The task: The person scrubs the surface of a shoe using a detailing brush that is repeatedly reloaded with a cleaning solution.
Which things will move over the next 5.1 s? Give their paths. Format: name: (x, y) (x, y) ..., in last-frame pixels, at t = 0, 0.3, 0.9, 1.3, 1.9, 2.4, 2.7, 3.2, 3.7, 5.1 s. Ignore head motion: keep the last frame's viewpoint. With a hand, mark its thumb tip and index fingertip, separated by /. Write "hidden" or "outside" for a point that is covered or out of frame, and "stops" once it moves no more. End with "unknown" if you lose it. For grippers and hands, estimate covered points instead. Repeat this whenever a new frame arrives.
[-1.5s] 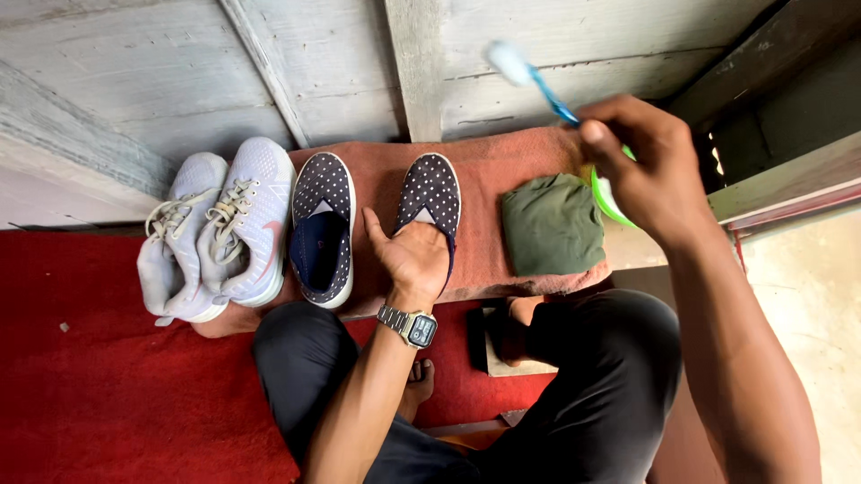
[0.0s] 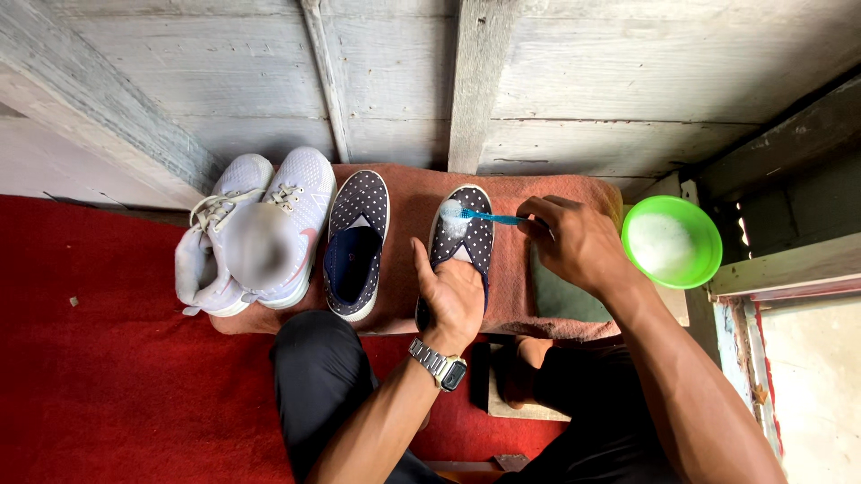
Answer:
blue toothbrush: (498, 218) (502, 218) (514, 225) (512, 239) (500, 231) (503, 231) (521, 223) (515, 206) (487, 232) (494, 225)
left hand: (402, 220)/(455, 207) (444, 230)/(464, 214) (514, 288)/(484, 301) (502, 283)/(501, 269) (501, 280)/(494, 288) (503, 280)/(485, 290) (500, 278)/(480, 291) (436, 217)/(459, 217) (389, 227)/(468, 201) (382, 222)/(456, 211)
right hand: (528, 230)/(521, 221) (529, 231)/(524, 224) (553, 237)/(549, 233) (545, 247)/(541, 240) (540, 238)/(535, 234) (544, 230)/(540, 228) (561, 220)/(562, 221) (552, 225)/(548, 218) (524, 246)/(517, 236) (528, 243)/(523, 232)

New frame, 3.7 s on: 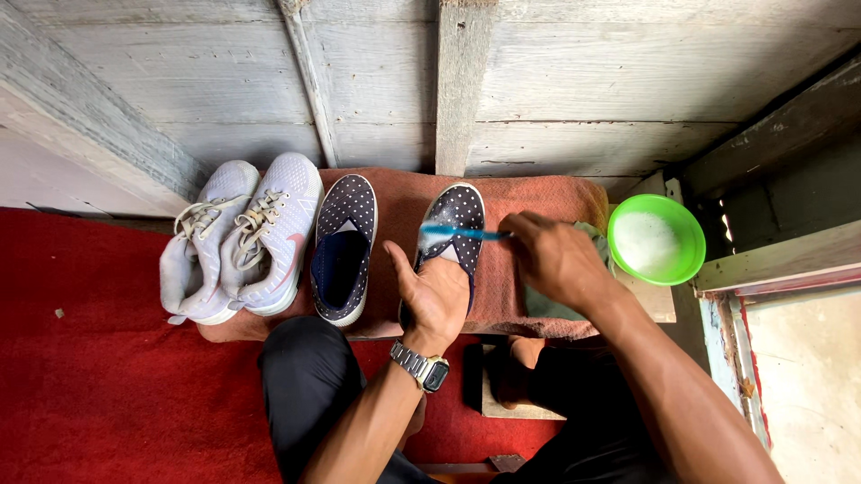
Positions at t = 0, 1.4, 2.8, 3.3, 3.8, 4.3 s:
blue toothbrush: (474, 233) (480, 226) (492, 216) (486, 216) (476, 231) (478, 226)
left hand: (375, 229)/(455, 203) (368, 225)/(443, 213) (449, 245)/(442, 254) (485, 278)/(457, 278) stops
right hand: (510, 246)/(503, 236) (515, 243)/(510, 232) (525, 229)/(522, 223) (518, 211)/(516, 213) (500, 218)/(502, 227) (505, 212)/(504, 216)

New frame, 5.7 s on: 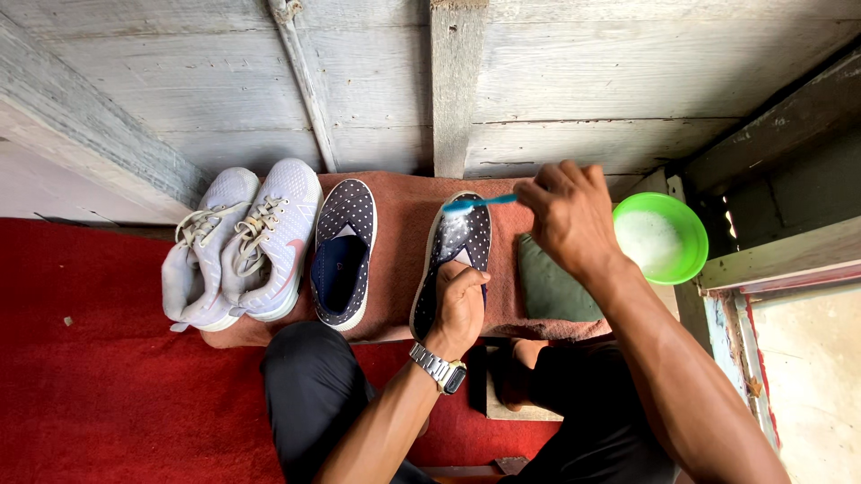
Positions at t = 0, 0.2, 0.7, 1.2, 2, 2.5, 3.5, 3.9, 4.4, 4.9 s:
navy polka-dot slip-on shoe: (456, 253) (455, 253) (454, 253) (455, 255) (456, 253) (452, 252) (442, 250) (439, 250) stops
blue toothbrush: (491, 200) (467, 238) (468, 231) (456, 240) (479, 211) (454, 230) (483, 218) (482, 221) (474, 228) (470, 232)
left hand: (494, 277)/(461, 287) (494, 278)/(464, 289) (494, 275)/(464, 289) (493, 277)/(466, 289) (492, 275)/(459, 287) (484, 272)/(457, 278) (369, 225)/(423, 250) (363, 225)/(421, 252) (355, 226)/(416, 255) (350, 225)/(412, 255)
right hand: (525, 192)/(522, 202) (509, 223)/(501, 233) (510, 215)/(502, 221) (489, 214)/(483, 220) (511, 200)/(518, 210) (489, 228)/(492, 232) (511, 224)/(513, 224) (515, 229)/(509, 230) (515, 230)/(501, 235) (505, 231)/(494, 238)

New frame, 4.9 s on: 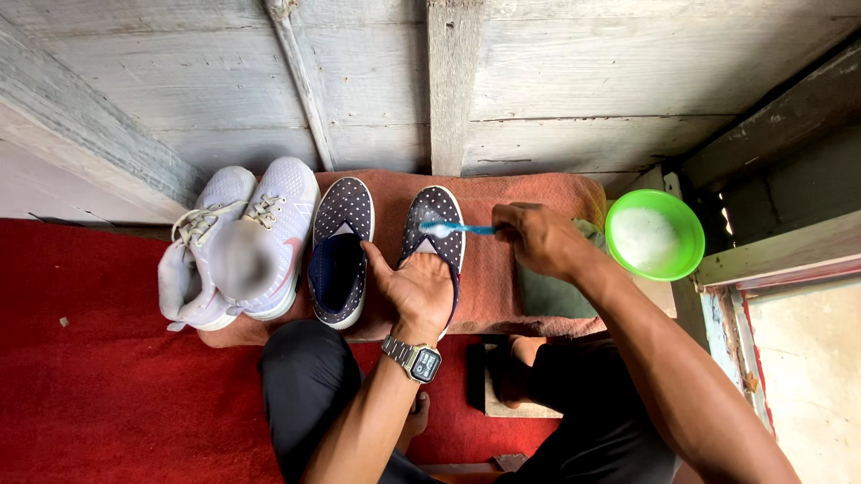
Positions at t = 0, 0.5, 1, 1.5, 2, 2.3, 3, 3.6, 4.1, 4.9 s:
blue toothbrush: (468, 229) (476, 217) (472, 238) (480, 220) (476, 246) (484, 242) (478, 244) (487, 249) (489, 218) (483, 244)
left hand: (348, 222)/(411, 252) (350, 222)/(410, 251) (355, 237)/(414, 224) (352, 228)/(415, 235) (356, 241)/(419, 234) (360, 240)/(426, 230) (378, 232)/(415, 219) (381, 232)/(419, 218) (381, 231)/(423, 220) (382, 233)/(428, 222)
right hand: (504, 228)/(493, 234) (521, 217)/(493, 210) (508, 239)/(499, 239) (514, 226)/(513, 226) (513, 247)/(511, 249) (519, 246)/(513, 249) (509, 242)/(502, 250) (515, 242)/(510, 243) (518, 225)/(514, 221) (515, 243)/(513, 243)

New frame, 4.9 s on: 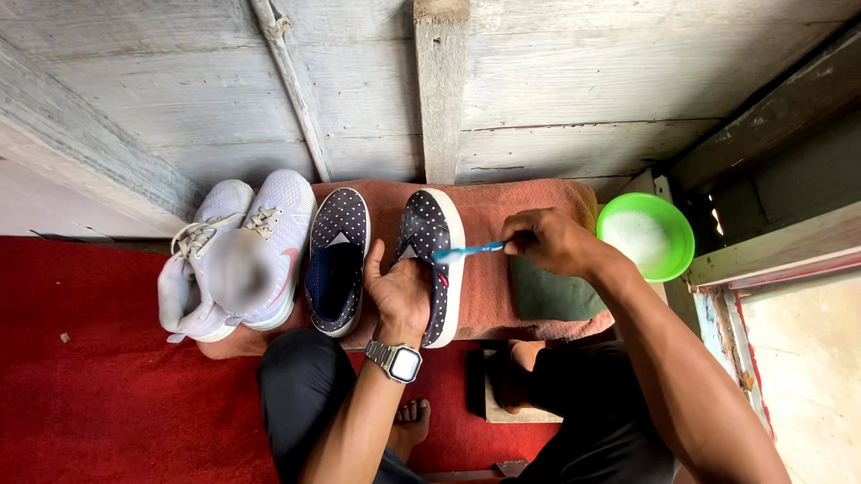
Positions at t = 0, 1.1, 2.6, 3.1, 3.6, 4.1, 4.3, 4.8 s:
blue toothbrush: (476, 249) (506, 207) (643, 249) (625, 215) (471, 232) (475, 234) (471, 237) (477, 242)
right hand: (507, 247)/(505, 247) (546, 227)/(533, 229) (679, 264)/(668, 281) (661, 238)/(652, 252) (506, 241)/(504, 236) (513, 240)/(509, 234) (508, 243)/(502, 239) (513, 244)/(510, 240)

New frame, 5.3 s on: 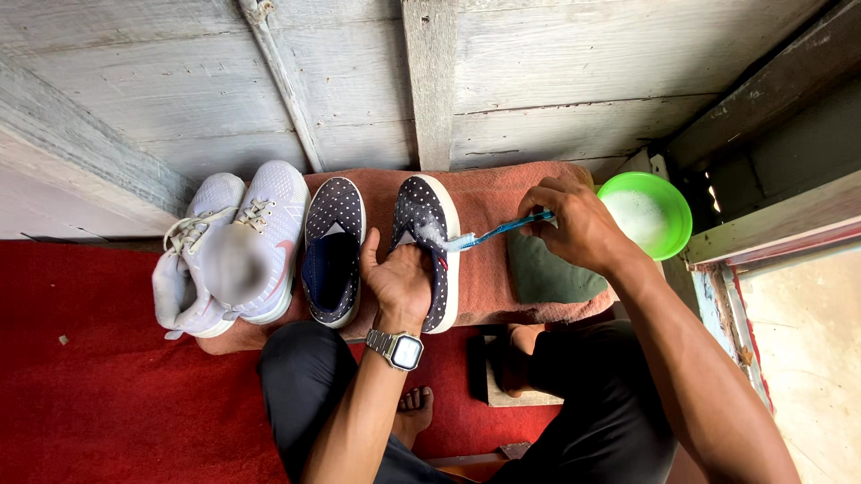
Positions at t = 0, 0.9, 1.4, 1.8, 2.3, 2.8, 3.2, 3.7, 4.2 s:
blue toothbrush: (500, 230) (478, 222) (491, 207) (474, 217) (470, 241) (474, 223) (473, 223) (463, 247) (473, 270)
right hand: (522, 229)/(523, 218) (501, 237)/(503, 220) (520, 222)/(519, 220) (505, 230)/(502, 227) (500, 242)/(493, 244) (501, 231)/(498, 230) (496, 235)/(488, 231) (486, 256)/(488, 255) (505, 287)/(506, 292)

